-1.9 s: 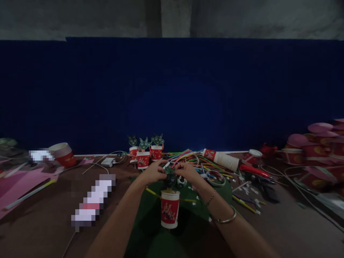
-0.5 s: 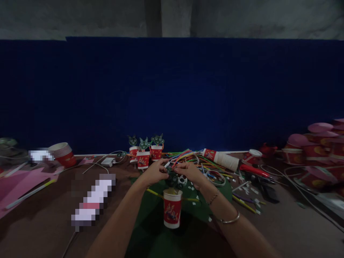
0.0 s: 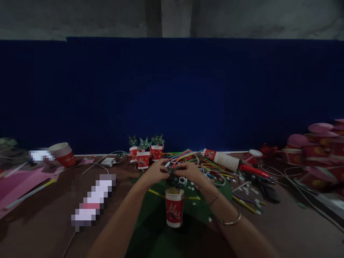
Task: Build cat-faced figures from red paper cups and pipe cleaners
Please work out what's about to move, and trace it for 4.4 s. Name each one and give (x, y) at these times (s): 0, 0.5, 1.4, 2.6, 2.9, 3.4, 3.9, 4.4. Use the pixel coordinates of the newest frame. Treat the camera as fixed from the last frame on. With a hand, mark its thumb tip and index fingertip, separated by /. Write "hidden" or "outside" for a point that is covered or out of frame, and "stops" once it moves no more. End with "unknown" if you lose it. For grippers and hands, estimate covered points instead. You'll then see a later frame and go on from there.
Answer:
red paper cup figure with green cat face and yellow arms: (174, 204) (177, 205) (179, 201) (176, 188) (181, 175) (178, 183) (179, 187) (178, 189)
left hand: (169, 177)/(170, 160) (171, 178)/(173, 162) (172, 176)/(168, 178) (172, 167)/(171, 164) (162, 155)/(155, 147) (171, 166)/(171, 173) (175, 168)/(170, 177) (176, 169)/(166, 177)
right hand: (174, 173)/(172, 171) (176, 174)/(173, 167) (176, 173)/(172, 164) (177, 168)/(185, 175) (186, 157)/(193, 165) (180, 164)/(184, 173) (179, 170)/(183, 177) (178, 172)/(188, 180)

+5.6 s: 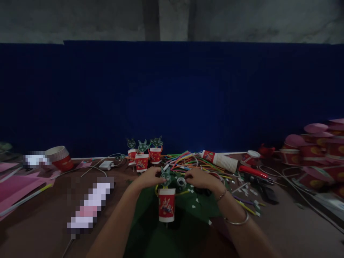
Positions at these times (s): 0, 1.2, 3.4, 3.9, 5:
small light blue glue tube: hidden hidden (193, 193) (186, 188) (186, 188)
left hand: (166, 180)/(163, 180) (180, 179)/(185, 167) (202, 225)/(206, 219) (179, 172)/(181, 173) (174, 171)/(176, 171)
right hand: (188, 180)/(185, 182) (181, 176)/(179, 174) (204, 172)/(202, 171) (184, 171)/(182, 172) (180, 171)/(179, 177)

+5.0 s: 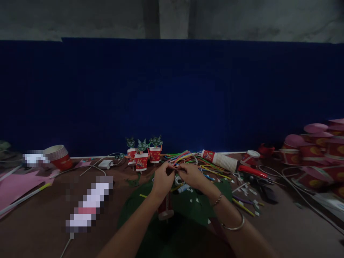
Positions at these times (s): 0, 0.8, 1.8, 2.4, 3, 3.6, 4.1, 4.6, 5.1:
left hand: (173, 171)/(175, 171) (174, 164)/(172, 164) (174, 166)/(178, 163) (174, 165)/(175, 165) (176, 165)/(175, 170) (173, 167)/(176, 170) (173, 170)/(175, 175) (174, 171)/(178, 172) (178, 169)/(179, 174)
right hand: (180, 171)/(178, 176) (197, 172)/(196, 173) (180, 161)/(181, 161) (178, 167)/(182, 158) (181, 165)/(183, 158) (180, 163)/(180, 164) (182, 168)/(181, 170) (181, 168)/(181, 169) (179, 165)/(181, 171)

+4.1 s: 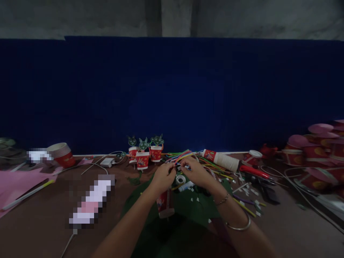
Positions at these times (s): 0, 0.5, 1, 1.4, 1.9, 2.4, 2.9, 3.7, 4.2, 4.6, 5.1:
small light blue glue tube: (186, 186) (186, 186) (186, 186) (186, 186) (186, 186) (186, 186) (186, 186) (186, 186) (186, 186) (186, 186) (184, 168)
small green paper piece: (178, 167) (179, 168) (180, 165) (179, 165) (176, 165) (177, 165) (178, 166) (178, 166) (172, 166) stops
left hand: (174, 169)/(176, 174) (175, 170)/(179, 171) (179, 168)/(180, 173) (178, 167)/(177, 170) (175, 166)/(177, 168) (176, 167)/(178, 169) (176, 167)/(179, 169) (177, 167)/(179, 169) (171, 167)/(172, 169) stops
right hand: (183, 167)/(182, 169) (182, 167)/(182, 168) (180, 164)/(182, 170) (182, 160)/(181, 166) (180, 165)/(176, 167) (181, 166)/(178, 170) (182, 167)/(178, 170) (182, 167)/(178, 169) (196, 172)/(194, 171) (193, 186)/(191, 183) (188, 171)/(190, 173)

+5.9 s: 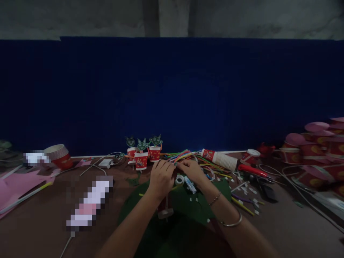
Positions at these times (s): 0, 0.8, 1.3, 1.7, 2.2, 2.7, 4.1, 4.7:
red paper cup figure with green cat face and yellow arms: (165, 206) (165, 206) (167, 202) (169, 201) (169, 198) (170, 198) (167, 179) (172, 175)
left hand: (174, 171)/(176, 169) (174, 165)/(175, 168) (166, 191)/(172, 182) (176, 185)/(176, 182) (176, 176)/(173, 180) (176, 174)/(174, 179) (177, 178)/(178, 179) (179, 182)/(182, 182)
right hand: (177, 163)/(179, 170) (179, 161)/(179, 165) (191, 189)/(187, 182) (186, 176)/(183, 172) (179, 164)/(181, 168) (178, 165)/(179, 169) (179, 169)/(184, 173) (179, 167)/(180, 173)

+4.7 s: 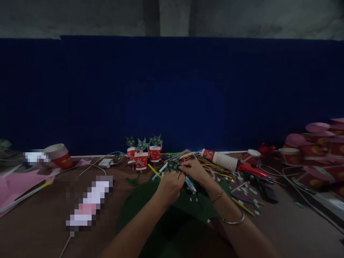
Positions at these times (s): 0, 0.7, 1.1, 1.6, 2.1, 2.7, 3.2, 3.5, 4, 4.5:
red paper cup figure with green cat face and yellow arms: (172, 176) (172, 176) (173, 176) (173, 175) (173, 194) (171, 182) (173, 186) (173, 191) (161, 196) (156, 194)
left hand: (179, 182)/(182, 182) (178, 181)/(183, 181) (180, 186)/(184, 185) (182, 180)/(185, 179) (167, 173)/(168, 167) (184, 198)/(185, 191) (169, 188)/(174, 175) (163, 185)/(169, 177) (161, 180)/(168, 176) (186, 189)/(185, 169)
right hand: (180, 167)/(180, 173) (179, 167)/(180, 171) (180, 168)/(180, 172) (180, 168)/(175, 162) (182, 172)/(178, 169) (190, 171)/(187, 172) (195, 169)/(192, 168) (194, 170)/(190, 170) (202, 175)/(202, 176) (188, 175)/(186, 175)

